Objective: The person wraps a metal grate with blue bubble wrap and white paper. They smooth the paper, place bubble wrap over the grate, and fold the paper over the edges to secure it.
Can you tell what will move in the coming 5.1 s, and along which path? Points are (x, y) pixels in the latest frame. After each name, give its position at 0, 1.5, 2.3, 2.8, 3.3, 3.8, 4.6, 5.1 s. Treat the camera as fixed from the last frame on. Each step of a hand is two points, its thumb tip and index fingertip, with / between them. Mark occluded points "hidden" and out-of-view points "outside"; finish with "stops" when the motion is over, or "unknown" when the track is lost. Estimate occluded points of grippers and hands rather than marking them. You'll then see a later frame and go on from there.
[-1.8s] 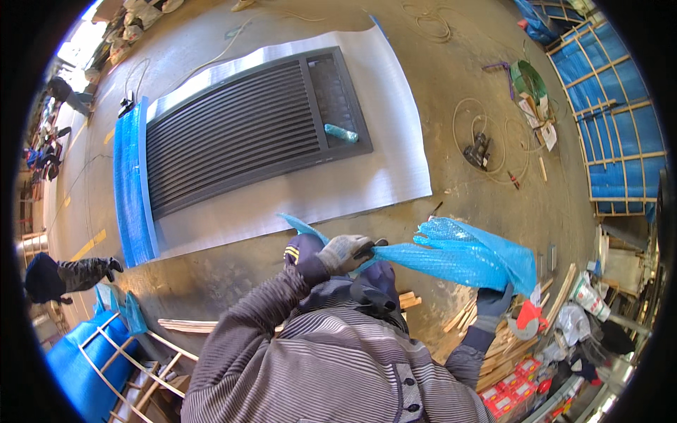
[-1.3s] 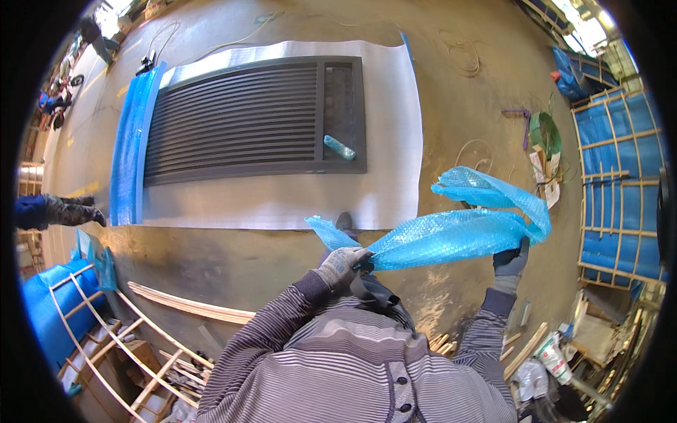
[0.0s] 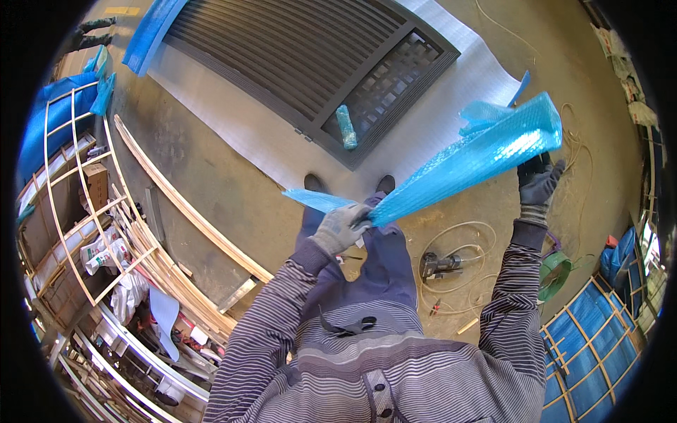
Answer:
blue bubble wrap sheet: (471, 159) (351, 125) (353, 119) (363, 110) (363, 99) (362, 105) (362, 103) (348, 85)
small blue wrapped packet: (346, 127) (346, 127) (341, 115) (361, 93) (335, 116) hidden hidden hidden
left hand: (368, 226)/(369, 212) (328, 127)/(327, 113) (322, 126)/(315, 114) (350, 107)/(351, 95) (324, 116)/(315, 100) (333, 131)/(349, 118) (332, 129)/(342, 120) (328, 100)/(322, 87)
right hand: (555, 163)/(538, 145) (374, 88)/(379, 84) (339, 128)/(354, 112) (362, 99)/(375, 82) (341, 127)/(346, 111) (358, 150)/(357, 127) (387, 92)/(385, 73) (389, 106)/(392, 90)

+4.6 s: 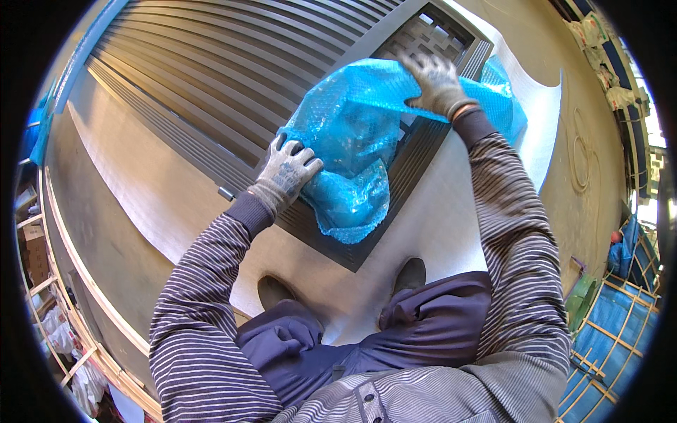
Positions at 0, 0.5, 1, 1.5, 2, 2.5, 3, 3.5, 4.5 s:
blue bubble wrap sheet: (360, 122) (331, 80) (305, 123) (351, 121) (322, 81) (332, 120) (339, 108) (341, 118) (286, 123)
left hand: (300, 183)/(321, 161) (290, 108)/(275, 83) (234, 105)/(219, 79) (320, 158)/(326, 138) (264, 85)/(261, 79) (297, 99)/(293, 94) (315, 136)/(306, 117) (317, 148)/(321, 130) (267, 90)/(273, 81)
right hand: (405, 98)/(400, 59) (409, 126)/(412, 96) (445, 184)/(438, 164) (428, 92)/(422, 87) (422, 156)/(420, 143) (402, 139)/(409, 114) (341, 207)/(340, 186) (378, 154)/(364, 89) (275, 187)/(274, 163)

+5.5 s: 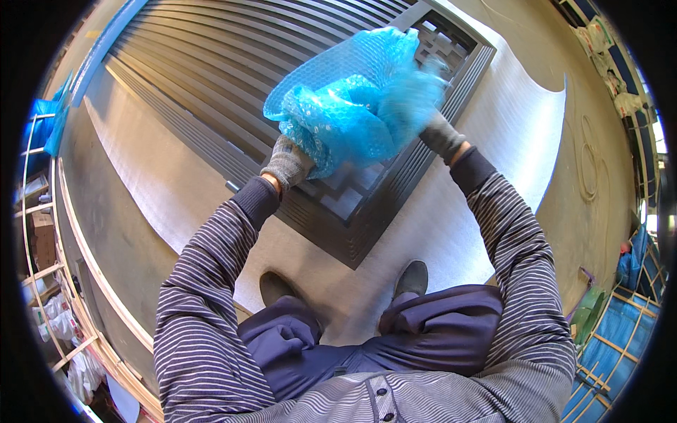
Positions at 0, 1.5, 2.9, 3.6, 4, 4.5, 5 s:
blue bubble wrap sheet: (349, 111) (346, 182) (345, 179) (355, 127) (364, 140) (343, 140) (366, 161)
left hand: (317, 147)/(321, 123) (316, 175)/(326, 160) (324, 152)/(287, 128) (329, 160)/(319, 132) (308, 190)/(323, 156) (315, 171)/(319, 153) (307, 183)/(325, 158)
right hand: (404, 99)/(387, 87) (374, 205)/(364, 157) (360, 185)/(362, 169) (424, 112)/(423, 104) (497, 76)/(487, 70) (345, 223)/(342, 177) (376, 183)/(373, 177)

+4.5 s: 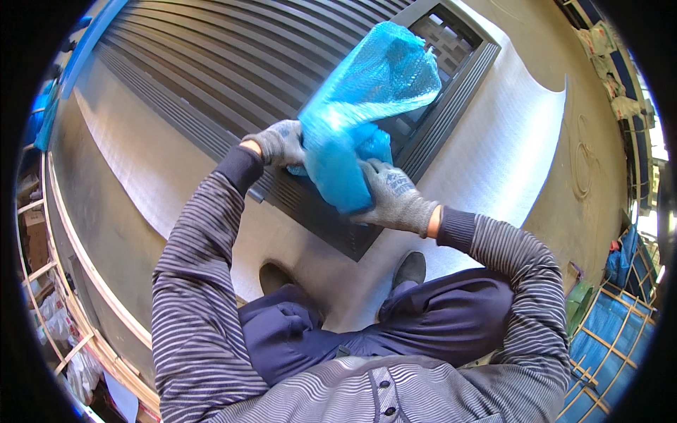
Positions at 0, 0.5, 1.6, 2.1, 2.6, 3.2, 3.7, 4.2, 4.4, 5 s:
blue bubble wrap sheet: (349, 132) (371, 154) (370, 147) (370, 170) (373, 190) (367, 186) (376, 163) (376, 151) stops
left hand: (320, 163)/(322, 144) (309, 174)/(328, 149) (361, 215)/(363, 155) (317, 196)/(361, 161) (319, 167)/(354, 144) (315, 163)/(348, 147) (316, 165)/(345, 153) (336, 199)/(351, 147) (343, 205)/(348, 152) (330, 196)/(359, 153)
right hand: (352, 217)/(349, 170) (381, 177)/(377, 169) (370, 151)/(375, 164) (386, 239)/(379, 232) (404, 233)/(400, 231) (427, 178)/(426, 174) (457, 91)/(462, 87) (354, 218)/(343, 175) (354, 224)/(345, 181) (352, 209)/(340, 200)

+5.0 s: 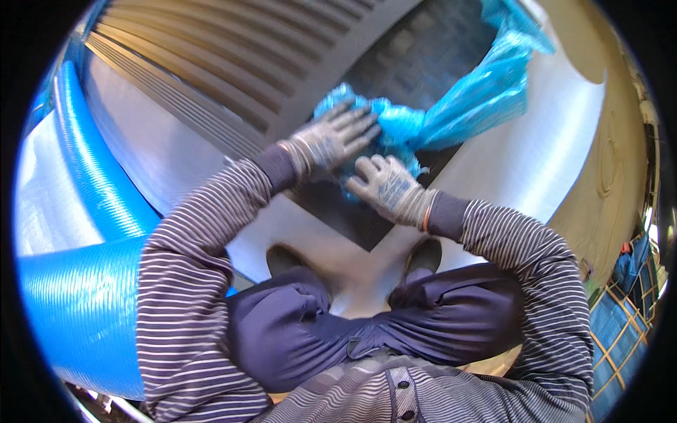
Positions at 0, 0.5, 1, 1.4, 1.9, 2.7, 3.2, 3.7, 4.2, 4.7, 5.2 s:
blue bubble wrap sheet: (400, 127) (402, 138) (389, 139) (411, 131) (409, 125) (419, 103) (435, 88) (429, 87) (423, 88) (379, 117) (444, 103)
left hand: (341, 177)/(376, 132) (360, 209)/(366, 156) (354, 201)/(380, 157) (394, 182)/(399, 118) (393, 162)/(393, 89) (430, 132)/(425, 109) (445, 117)/(433, 92) (430, 117)/(427, 97) (445, 110)/(439, 93) (447, 128)/(439, 118) (451, 126)/(427, 67)
right hand: (365, 195)/(352, 185) (346, 122)/(355, 89) (371, 89)/(375, 74) (444, 123)/(448, 141) (492, 124)/(470, 142) (453, 114)/(460, 103) (482, 75)/(475, 76) (494, 106)/(476, 96) (485, 73)/(478, 76) (461, 93)/(471, 91) (528, 84)/(522, 80)

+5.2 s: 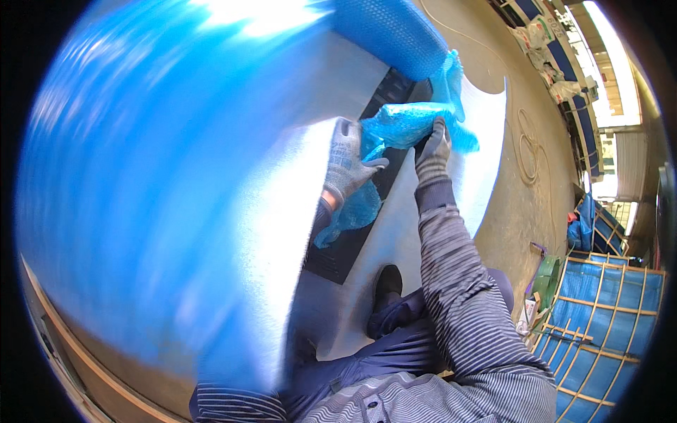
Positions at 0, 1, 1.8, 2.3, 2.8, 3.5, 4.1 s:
blue bubble wrap sheet: (376, 148) (329, 178) (354, 200) (340, 191) (329, 182) (307, 204) (321, 208)
torn strip of blue bubble wrap: hidden (439, 109) (87, 150) (173, 403) stops
left hand: (386, 162)/(362, 121) (385, 163)/(378, 159) (73, 329)/(58, 332) (294, 283)/(284, 268) (330, 182)/(289, 199) (311, 194)/(274, 186) (329, 200)/(291, 179)
right hand: (438, 115)/(433, 114) (405, 111)/(411, 111) (417, 183)/(403, 151) (339, 220)/(338, 185) (329, 208)/(317, 194) (286, 157)/(286, 160) (306, 179)/(301, 158)

